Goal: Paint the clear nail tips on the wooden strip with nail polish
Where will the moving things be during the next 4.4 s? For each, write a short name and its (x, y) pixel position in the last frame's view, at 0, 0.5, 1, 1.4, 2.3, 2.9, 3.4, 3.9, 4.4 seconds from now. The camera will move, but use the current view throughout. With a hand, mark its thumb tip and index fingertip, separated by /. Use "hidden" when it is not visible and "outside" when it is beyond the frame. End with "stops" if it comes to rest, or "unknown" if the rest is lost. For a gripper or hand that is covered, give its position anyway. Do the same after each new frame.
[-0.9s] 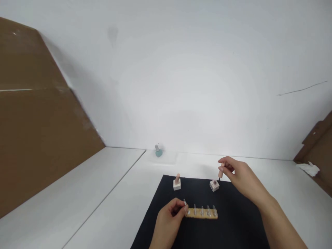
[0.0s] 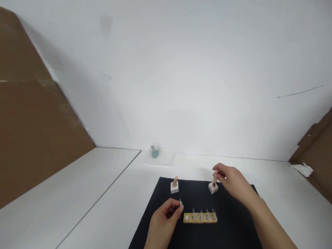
pink nail polish brush cap: (215, 177) (214, 180) (216, 181) (215, 180) (220, 173) (238, 168) (218, 180) (211, 183) (206, 186)
clear nail tip on a small metal stand: (181, 203) (182, 203) (181, 202) (181, 203) (183, 203) (210, 189) (199, 194) (195, 195) (195, 196)
left hand: (184, 203)/(181, 210) (183, 205)/(182, 209) (184, 203)/(182, 208) (183, 204)/(182, 209) (185, 205)/(185, 208) (207, 190)/(208, 194) (200, 196)/(200, 198) (194, 198)/(196, 199) (192, 198)/(195, 199)
right hand: (216, 173)/(212, 173) (216, 176)/(214, 178) (219, 175)/(215, 177) (216, 175)/(215, 177) (220, 168)/(220, 170) (244, 157)/(235, 154) (223, 167)/(216, 163) (213, 175)/(209, 170) (207, 178)/(206, 172)

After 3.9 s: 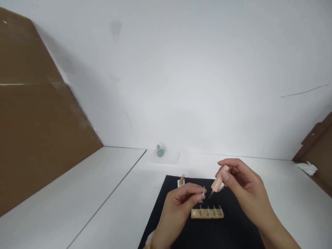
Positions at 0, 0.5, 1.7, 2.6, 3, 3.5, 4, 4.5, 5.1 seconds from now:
pink nail polish brush cap: (219, 179) (215, 183) (212, 186) (212, 182) (209, 184) (211, 187) (213, 179) stops
clear nail tip on a small metal stand: (204, 191) (203, 193) (200, 191) (199, 191) (201, 194) (203, 197) stops
left hand: (203, 194)/(205, 195) (201, 194)/(204, 195) (199, 195)/(202, 195) (197, 194)/(200, 196) (198, 197)/(202, 199) (200, 197)/(203, 201) (202, 201)/(205, 204) stops
right hand: (221, 172)/(217, 168) (216, 174)/(214, 169) (214, 180)/(211, 174) (216, 178)/(211, 169) (212, 178)/(206, 172) (213, 179)/(208, 175) (215, 173)/(212, 169) (216, 171)/(214, 168) (214, 173)/(212, 170)

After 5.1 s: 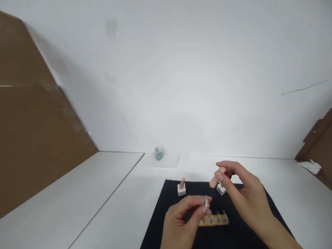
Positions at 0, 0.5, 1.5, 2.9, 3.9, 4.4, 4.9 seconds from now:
pink nail polish brush cap: (217, 178) (214, 187) (217, 184) (216, 190) (219, 189) (220, 187) (220, 185)
clear nail tip on a small metal stand: (206, 202) (205, 200) (205, 198) (214, 208) (212, 206) (211, 203) (210, 203)
left hand: (204, 205)/(208, 206) (203, 204)/(207, 205) (206, 202)/(207, 206) (210, 208)/(214, 214) (210, 210)/(213, 212) (212, 205)/(214, 209) (213, 204)/(214, 208)
right hand: (218, 173)/(216, 170) (213, 180)/(211, 178) (217, 177)/(215, 174) (215, 184)/(211, 183) (217, 181)/(215, 178) (218, 179)/(216, 178) (219, 177)/(216, 175)

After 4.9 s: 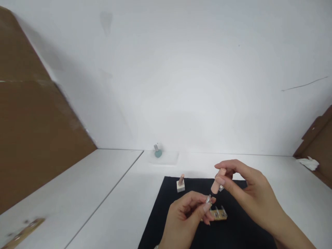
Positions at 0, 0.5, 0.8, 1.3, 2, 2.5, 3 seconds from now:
pink nail polish brush cap: (218, 182) (234, 164) (248, 160) (259, 160) (229, 172) (225, 173) (223, 174)
clear nail tip on a small metal stand: (209, 199) (205, 196) (195, 212) stops
left hand: (211, 200)/(212, 204) (203, 199)/(205, 204) (197, 212)/(196, 221) (197, 212)/(197, 220) (198, 216)/(199, 211) (198, 219)/(200, 210) (198, 216)/(199, 216)
right hand: (217, 174)/(214, 172) (234, 158)/(234, 155) (251, 152)/(248, 147) (262, 152)/(259, 144) (229, 166)/(227, 168) (227, 170)/(223, 170) (227, 172)/(222, 171)

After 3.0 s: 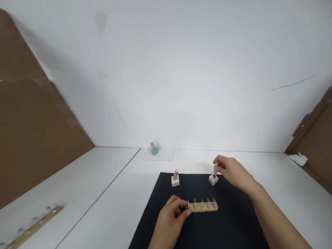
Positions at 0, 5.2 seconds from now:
crumpled white tissue: (298, 159) (271, 126)
left hand: (190, 208)/(191, 209) (133, 175)/(145, 173)
right hand: (219, 167)/(214, 167) (266, 120)/(262, 118)

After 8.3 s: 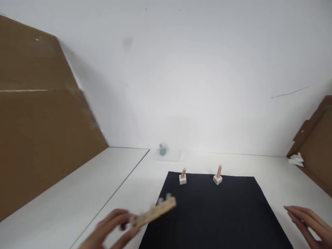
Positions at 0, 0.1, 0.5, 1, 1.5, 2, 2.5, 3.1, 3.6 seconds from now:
wooden strip with clear nail tips: hidden (193, 214) (229, 214) (225, 215) (219, 213) (226, 220) (216, 209) (213, 211) (210, 209)

